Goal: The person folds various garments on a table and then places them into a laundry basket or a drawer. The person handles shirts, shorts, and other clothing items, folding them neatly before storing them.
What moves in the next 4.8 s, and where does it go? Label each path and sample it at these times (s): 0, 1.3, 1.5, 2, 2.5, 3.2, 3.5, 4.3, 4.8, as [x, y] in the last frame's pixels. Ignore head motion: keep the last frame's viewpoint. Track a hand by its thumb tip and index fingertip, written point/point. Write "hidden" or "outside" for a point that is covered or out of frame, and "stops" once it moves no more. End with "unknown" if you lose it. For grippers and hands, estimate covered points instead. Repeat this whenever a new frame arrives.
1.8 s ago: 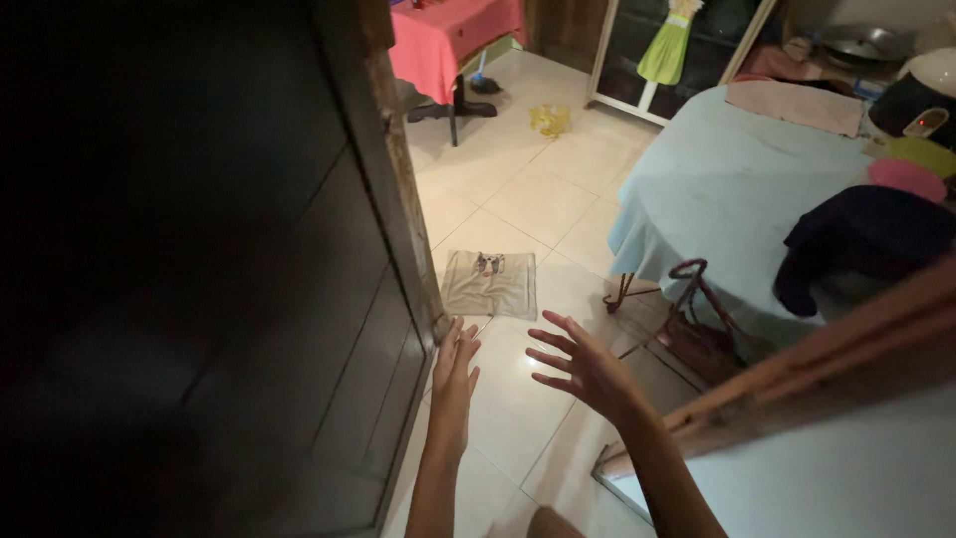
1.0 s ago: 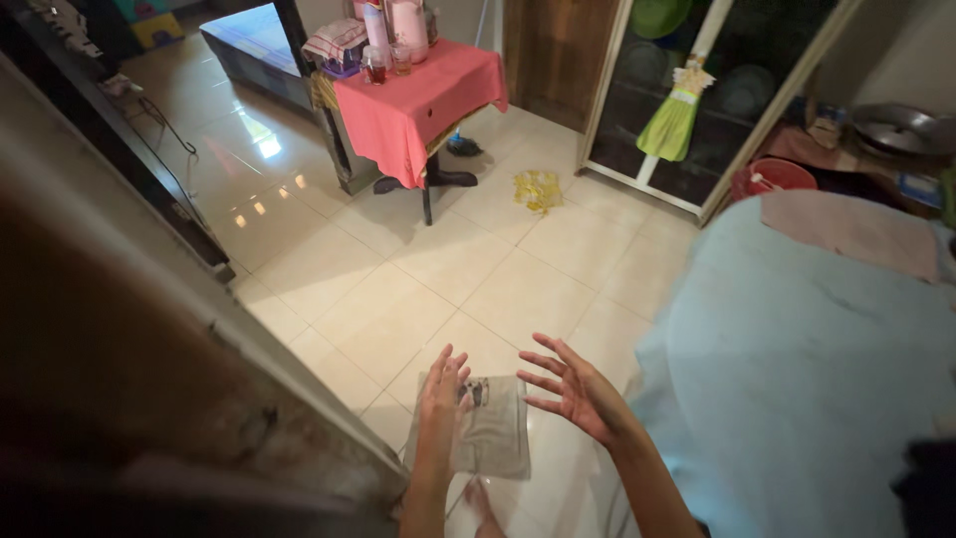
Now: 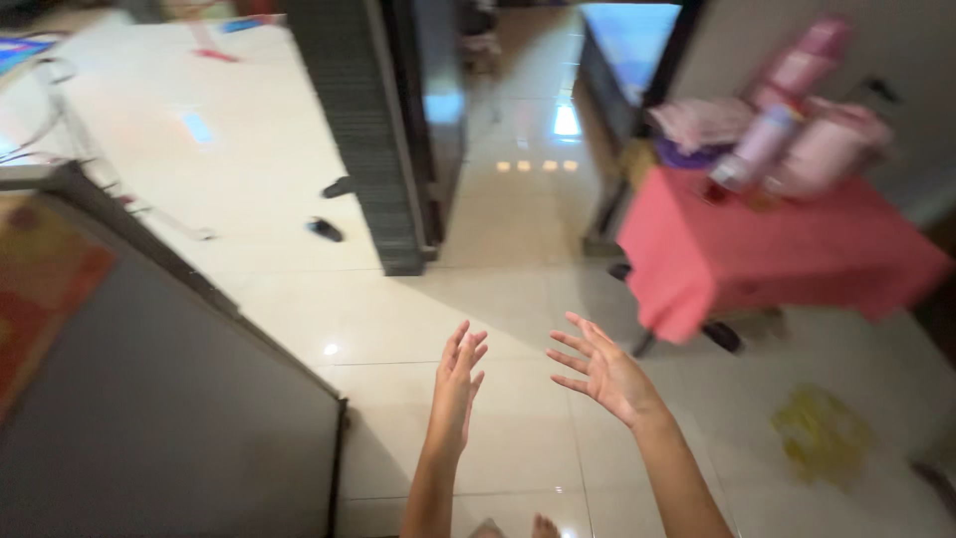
left hand: [464, 336]/[464, 322] [190, 120]/[193, 135] [139, 118]/[144, 138] outside outside outside outside outside outside
right hand: [589, 323]/[569, 315] [232, 86]/[231, 108] [177, 76]/[177, 100] [6, 97]/[11, 123] outside outside outside outside outside

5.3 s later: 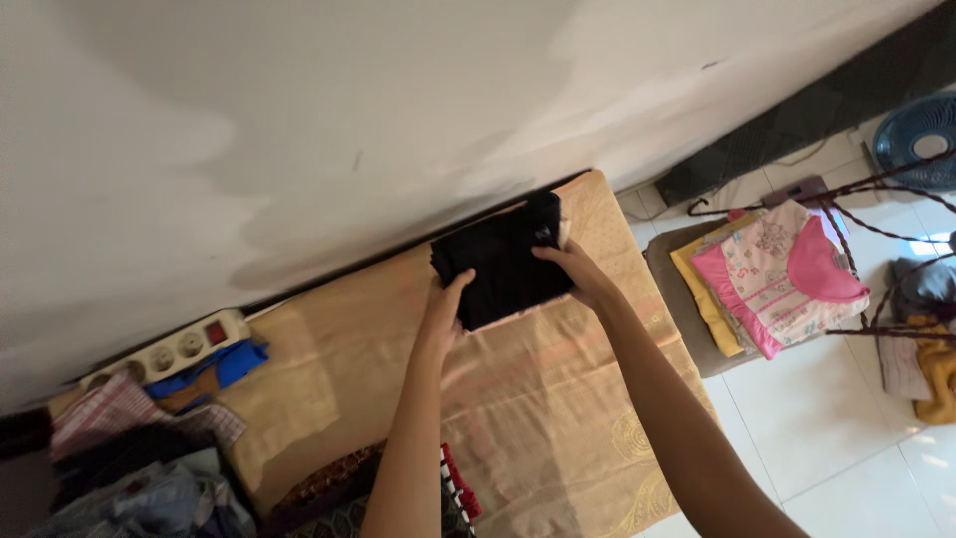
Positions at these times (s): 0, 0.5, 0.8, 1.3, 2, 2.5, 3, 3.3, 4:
stack of folded black and peach garments: [500, 263] [460, 415] outside outside outside outside outside outside outside
left hand: [472, 268]/[459, 261] [397, 436]/[391, 379] outside outside outside outside outside unknown
right hand: [536, 246]/[534, 241] [521, 388]/[513, 350] outside outside outside outside outside outside outside

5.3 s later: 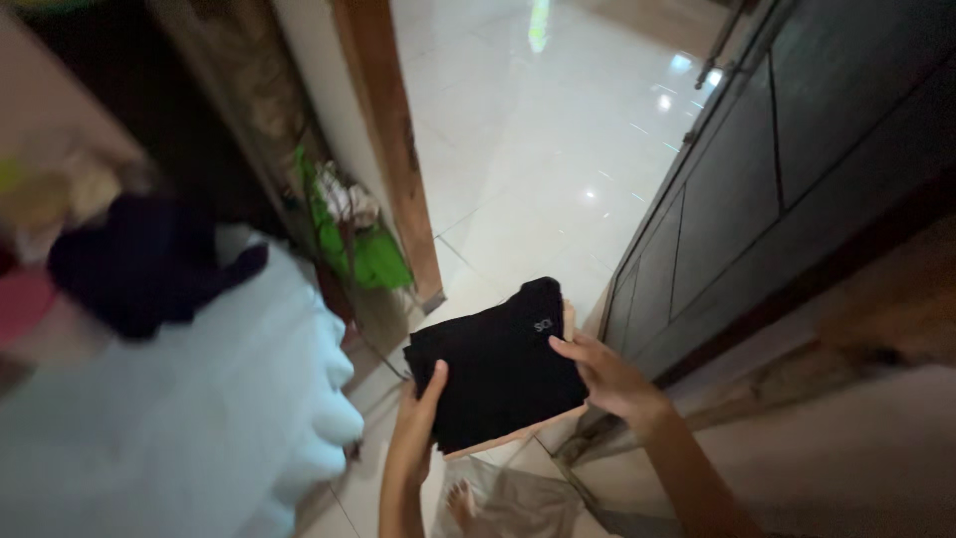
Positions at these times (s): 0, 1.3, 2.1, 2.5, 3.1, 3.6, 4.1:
stack of folded black and peach garments: [494, 372] [580, 69] outside outside outside outside outside
left hand: [440, 362]/[447, 361] [559, 40]/[558, 69] outside outside outside outside outside
right hand: [557, 363]/[539, 336] [622, 58]/[612, 75] outside outside outside outside outside

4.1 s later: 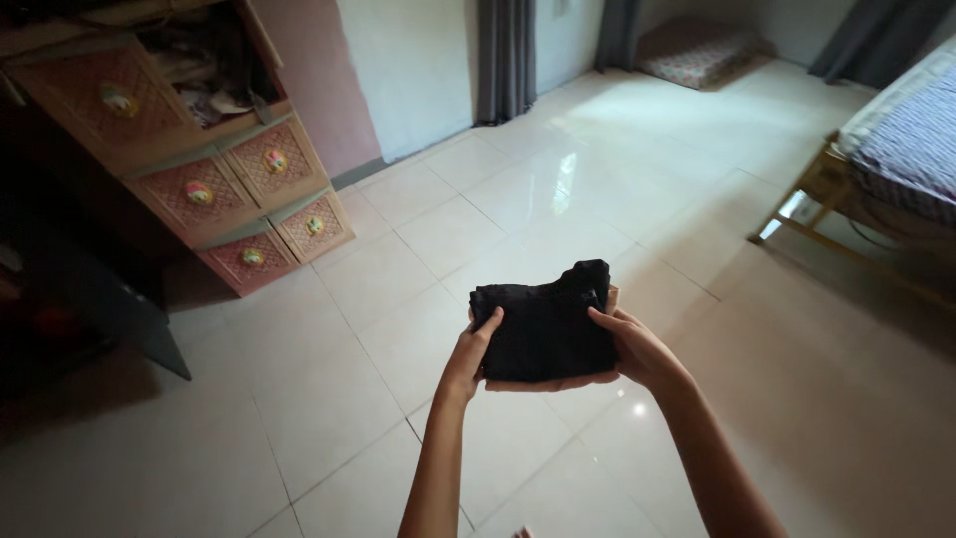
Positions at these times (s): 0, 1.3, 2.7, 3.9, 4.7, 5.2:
stack of folded black and peach garments: [545, 332] [352, 85] [207, 79] hidden hidden hidden
left hand: [503, 310]/[506, 314] [326, 80]/[328, 92] [183, 60]/[168, 49] [192, 54]/[177, 59] [220, 49]/[209, 62] [217, 72]/[205, 84]
right hand: [594, 307]/[581, 313] [367, 66]/[369, 75] [214, 86]/[204, 89] [191, 95]/[190, 106] [252, 25]/[249, 45] [249, 39]/[242, 60]

